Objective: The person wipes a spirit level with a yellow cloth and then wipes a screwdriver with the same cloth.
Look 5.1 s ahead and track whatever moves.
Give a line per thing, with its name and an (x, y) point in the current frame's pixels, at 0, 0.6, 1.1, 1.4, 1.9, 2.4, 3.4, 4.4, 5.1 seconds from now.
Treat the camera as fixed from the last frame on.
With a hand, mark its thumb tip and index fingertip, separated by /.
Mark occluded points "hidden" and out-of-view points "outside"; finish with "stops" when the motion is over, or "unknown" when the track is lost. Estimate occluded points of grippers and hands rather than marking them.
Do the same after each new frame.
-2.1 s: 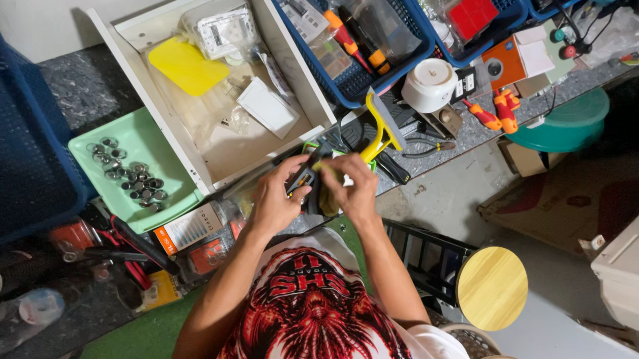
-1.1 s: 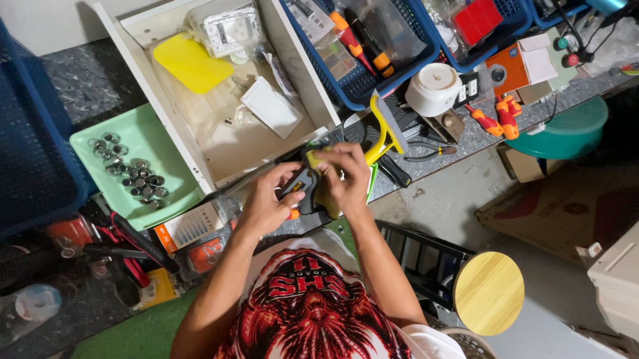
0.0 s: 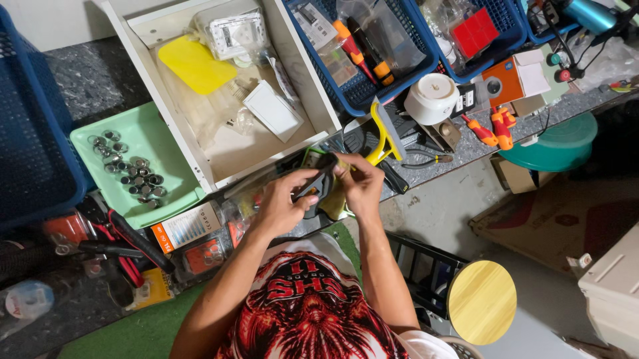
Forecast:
grey spirit level: (310, 183) (307, 184) (307, 181) (288, 168) (291, 171) (295, 170) (281, 161) (298, 172) (296, 174)
yellow and grey cloth: (329, 191) (328, 191) (340, 176) (314, 186) (306, 198) (304, 190) (306, 202) (315, 189) (301, 187)
left hand: (315, 200)/(315, 171) (313, 196)/(315, 169) (312, 187)/(312, 170) (303, 175)/(284, 152) (296, 164)/(285, 134) (294, 165)/(285, 139) (280, 147)/(266, 127) (287, 160)/(286, 136) (288, 166)/(287, 143)
right hand: (335, 165)/(334, 157) (338, 171)/(333, 159) (350, 180)/(343, 168) (326, 185)/(320, 170) (312, 193)/(308, 183) (305, 186)/(308, 181) (310, 200)/(312, 193) (324, 180)/(319, 165) (307, 176)/(307, 168)

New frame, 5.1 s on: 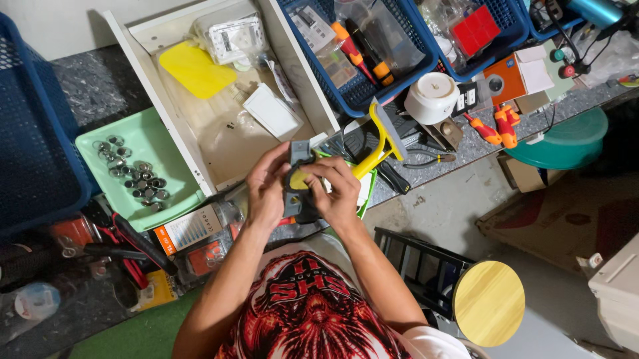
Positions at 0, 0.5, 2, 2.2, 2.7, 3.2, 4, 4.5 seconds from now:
grey spirit level: (298, 175) (296, 176) (294, 185) stops
yellow and grey cloth: (303, 187) (301, 198) (313, 188) (311, 190) (316, 184) (319, 182) (311, 184) (309, 180)
left hand: (290, 166)/(288, 144) (289, 168)/(288, 147) (293, 173)/(294, 156) (296, 177)/(299, 158) (291, 174)/(292, 159) (289, 175)/(290, 160) (297, 175)/(296, 159) (298, 178)/(296, 162)
right hand: (308, 177)/(307, 168) (309, 188)/(305, 180) (315, 155)/(310, 145) (311, 164)/(309, 151) (324, 169)/(331, 150) (329, 149)/(330, 143) (304, 165)/(311, 146) (312, 167)/(318, 148)

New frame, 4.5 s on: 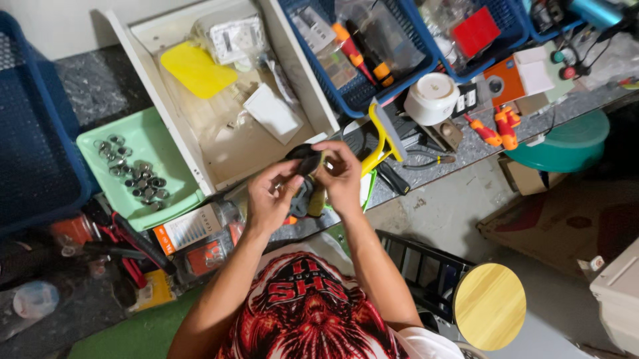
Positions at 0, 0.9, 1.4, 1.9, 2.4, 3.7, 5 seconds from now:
grey spirit level: (297, 185) (296, 179) (289, 162) (272, 155) (283, 164) (277, 170) (282, 166)
yellow and grey cloth: (310, 179) (319, 180) (302, 184) (293, 187) (300, 189) (297, 189) (291, 169)
left hand: (299, 178)/(297, 162) (293, 169)/(288, 155) (286, 162)/(278, 154) (261, 150)/(253, 141) (271, 160)/(265, 150) (260, 163)/(255, 154) (278, 169)/(267, 156)
right hand: (313, 167)/(320, 148) (324, 151)/(325, 144) (298, 184)/(301, 175) (288, 190)/(290, 181) (300, 178)/(304, 171) (301, 190)/(299, 177) (291, 162)/(294, 154)

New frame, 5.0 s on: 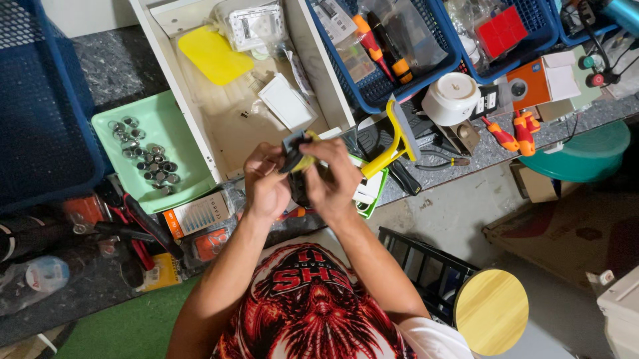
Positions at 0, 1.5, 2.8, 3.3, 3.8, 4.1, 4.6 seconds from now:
grey spirit level: (293, 162) (275, 149) (289, 154) (287, 151) (275, 153) (295, 155) (298, 185)
yellow and grey cloth: (303, 166) (306, 184) (305, 190) (308, 192) (311, 201) (306, 198) (312, 167)
left hand: (288, 164)/(277, 151) (253, 145)/(254, 131) (269, 147)/(269, 136) (266, 147)/(266, 133) (259, 144)/(258, 126) (289, 153)/(285, 122) (308, 169)/(306, 144)
right hand: (302, 158)/(306, 151) (312, 182)/(314, 175) (300, 188)/(308, 165) (303, 186)/(313, 165) (312, 197)/(316, 189) (304, 191)/(308, 181) (314, 165)/(324, 159)

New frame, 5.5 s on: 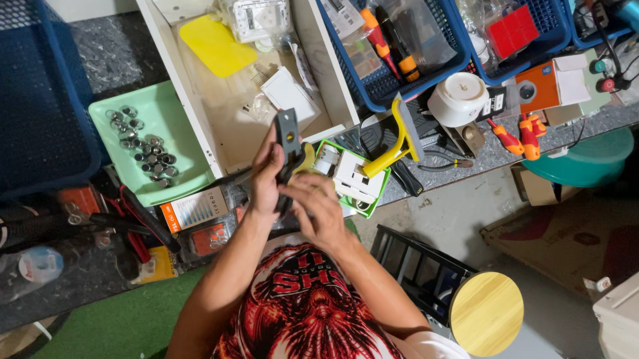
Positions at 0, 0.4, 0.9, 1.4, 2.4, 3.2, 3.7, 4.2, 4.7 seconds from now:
grey spirit level: (289, 152) (297, 150) (295, 168) (301, 172) (297, 186) (293, 189) (298, 182) stops
yellow and grey cloth: (300, 167) (303, 173) (305, 163) (318, 162) (318, 170) (318, 171) (323, 172) (328, 170) (331, 174)
left hand: (275, 148)/(279, 118) (284, 161)/(293, 136) (291, 163)/(304, 143) (291, 163)/(302, 139) (303, 172)/(313, 150) (304, 179)/(308, 156) (304, 183)/(309, 160) (306, 182)/(312, 162) (300, 179)/(304, 157)
right hand: (292, 200)/(284, 187) (300, 183)/(293, 169) (308, 174)/(303, 158) (329, 159)/(334, 151) (325, 158)/(329, 149) (318, 153)/(319, 149) (333, 149)/(334, 145) (330, 162)/(334, 150) (344, 160)/(347, 147)

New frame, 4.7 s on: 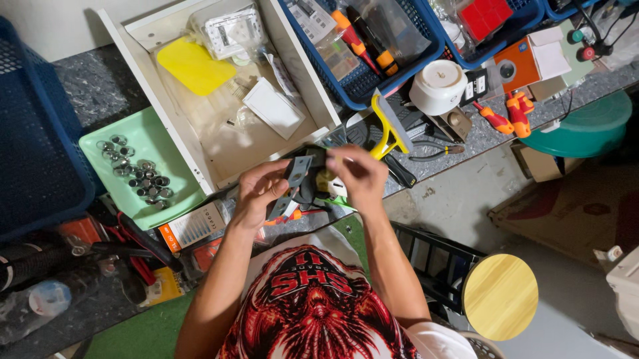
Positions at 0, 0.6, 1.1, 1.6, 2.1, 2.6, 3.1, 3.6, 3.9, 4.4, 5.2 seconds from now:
grey spirit level: (290, 187) (294, 187) (292, 187) (293, 185) (290, 193) (293, 190) (287, 173) (281, 158) (283, 176) (273, 147) (268, 150)
yellow and grey cloth: (318, 177) (313, 180) (312, 180) (316, 180) (306, 178) (307, 159) (320, 167) (292, 174) (294, 157) (288, 171) (289, 170)
left hand: (287, 185)/(289, 163) (296, 187)/(295, 167) (294, 186)/(293, 166) (294, 185)/(294, 165) (294, 181)/(293, 163) (293, 181)/(294, 165) (279, 168)/(281, 149) (270, 159)/(271, 139) (279, 167)/(278, 147) (262, 155)/(263, 131) (253, 151)/(256, 129)
right hand: (328, 162)/(330, 149) (323, 173)/(325, 164) (323, 172)/(325, 168) (330, 166)/(332, 161) (314, 170)/(314, 164) (304, 156)/(308, 149) (334, 158)/(337, 152) (289, 191)/(282, 173) (297, 175)/(292, 149) (290, 193)/(278, 166) (282, 195)/(278, 178)

